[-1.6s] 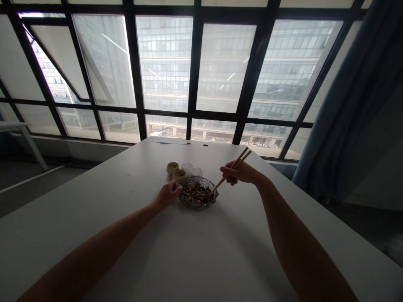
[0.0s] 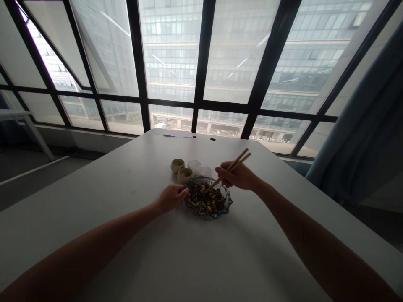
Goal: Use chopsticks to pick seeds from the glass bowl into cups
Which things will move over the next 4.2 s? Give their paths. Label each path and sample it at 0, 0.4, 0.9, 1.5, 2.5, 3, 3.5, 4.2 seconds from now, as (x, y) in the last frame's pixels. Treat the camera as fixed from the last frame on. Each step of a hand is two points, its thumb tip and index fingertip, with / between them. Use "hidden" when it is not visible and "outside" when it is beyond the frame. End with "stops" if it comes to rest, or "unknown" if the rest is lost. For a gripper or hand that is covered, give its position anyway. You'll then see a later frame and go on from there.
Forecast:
wooden chopsticks: (229, 171) (237, 199) (245, 196) (249, 191) (244, 193) (241, 188) (241, 191) (241, 192)
left hand: (188, 190)/(180, 198) (188, 190)/(179, 197) (188, 194)/(183, 197) (194, 205)/(199, 196) (194, 201)/(196, 191) (182, 180)/(181, 170) (186, 185)/(184, 167) (183, 182)/(180, 166)
right hand: (213, 173)/(221, 181) (227, 190)/(229, 202) (233, 186)/(233, 197) (236, 184)/(236, 196) (233, 186)/(232, 196) (240, 177)/(236, 188) (238, 181)/(237, 191) (237, 182)/(236, 192)

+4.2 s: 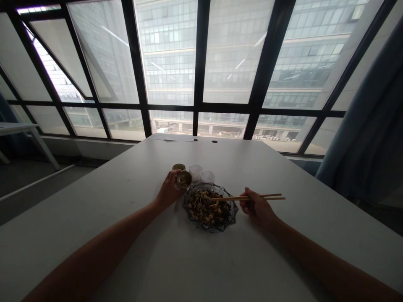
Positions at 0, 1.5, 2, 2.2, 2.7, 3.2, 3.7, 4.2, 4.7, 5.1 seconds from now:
wooden chopsticks: (247, 198) (251, 196) (229, 176) (216, 174) (240, 183) (237, 188) (242, 184) stops
right hand: (243, 187)/(242, 198) (247, 184)/(248, 194) (225, 166)/(222, 177) (209, 165)/(208, 175) (230, 174)/(231, 185) (224, 184)/(230, 193) (237, 174)/(237, 186) (229, 173)/(230, 185) (232, 171)/(232, 183) (233, 172)/(234, 185)

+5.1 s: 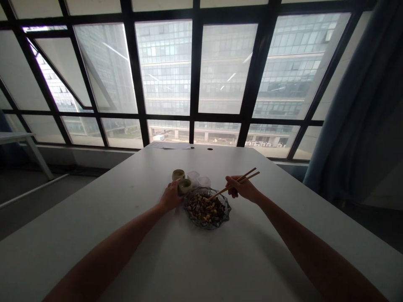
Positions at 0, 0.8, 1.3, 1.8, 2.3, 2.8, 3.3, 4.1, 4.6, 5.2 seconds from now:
wooden chopsticks: (233, 185) (245, 178) (246, 177) (241, 181) (245, 179) (244, 179) (240, 175) (235, 181) (231, 184) (237, 179)
right hand: (225, 177)/(227, 188) (240, 167)/(242, 177) (241, 168)/(242, 177) (237, 172)/(239, 180) (241, 170)/(241, 179) (241, 170)/(242, 179) (238, 164)/(236, 174) (224, 175)/(227, 185) (220, 181)/(224, 190) (233, 170)/(232, 179)

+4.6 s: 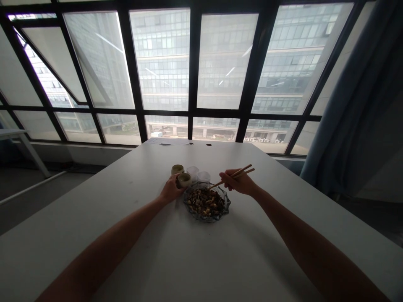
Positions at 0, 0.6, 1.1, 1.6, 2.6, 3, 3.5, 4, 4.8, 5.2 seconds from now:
wooden chopsticks: (230, 178) (236, 173) (241, 171) (243, 170) (243, 171) (241, 176) (243, 174) (250, 166) (237, 173) (230, 178)
clear plastic cup: (204, 177) (204, 177) (204, 177) (204, 177) (204, 177) (205, 177) (208, 169) (207, 176) stops
left hand: (186, 186)/(182, 174) (186, 185)/(180, 173) (188, 174)/(185, 165) (194, 175)/(195, 165) (195, 172)/(197, 164) (208, 180)/(206, 172) (208, 176)/(211, 163) (210, 180)/(207, 166) (190, 190)/(193, 187) (186, 192)/(192, 190)
right hand: (220, 175)/(224, 184) (232, 164)/(232, 174) (236, 162)/(237, 171) (240, 161)/(239, 170) (240, 161)/(239, 171) (236, 167)/(236, 177) (239, 165)/(238, 174) (248, 155)/(244, 165) (229, 166)/(229, 176) (219, 174)/(222, 183)

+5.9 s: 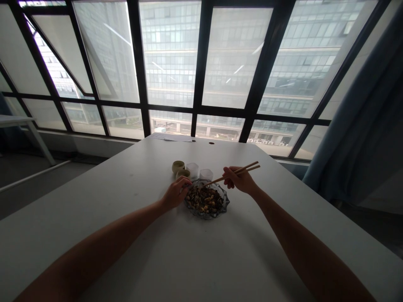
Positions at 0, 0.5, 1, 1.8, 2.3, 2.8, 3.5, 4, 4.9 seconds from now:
wooden chopsticks: (231, 175) (237, 172) (243, 168) (245, 172) (246, 174) (255, 166) (248, 166) (243, 173) (242, 173)
left hand: (187, 188)/(191, 187) (182, 183)/(181, 176) (183, 184)/(179, 182) (202, 175)/(201, 168) (209, 177)/(206, 167) (210, 175)/(213, 159) (214, 178)/(214, 161) (211, 174)/(209, 166) (183, 184)/(178, 171)
right hand: (224, 168)/(224, 178) (233, 164)/(231, 173) (240, 158)/(241, 166) (239, 162)/(238, 172) (241, 165)/(240, 174) (253, 155)/(253, 164) (246, 156)/(239, 166) (235, 163)/(234, 176) (232, 167)/(232, 178)

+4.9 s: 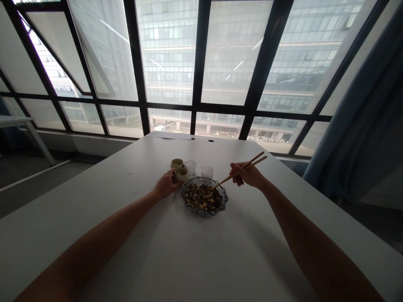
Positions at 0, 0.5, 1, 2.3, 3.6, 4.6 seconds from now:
wooden chopsticks: (241, 170) (245, 165) (247, 163) (225, 174) (229, 174) (233, 172)
left hand: (182, 182)/(177, 169) (181, 185)/(179, 170) (181, 185)/(179, 170) (183, 182)/(178, 170) (175, 173)/(170, 164) (178, 170)/(172, 159)
right hand: (230, 163)/(231, 175) (242, 154)/(241, 165) (247, 152)/(247, 161) (216, 166)/(215, 177) (219, 168)/(221, 178) (225, 163)/(224, 173)

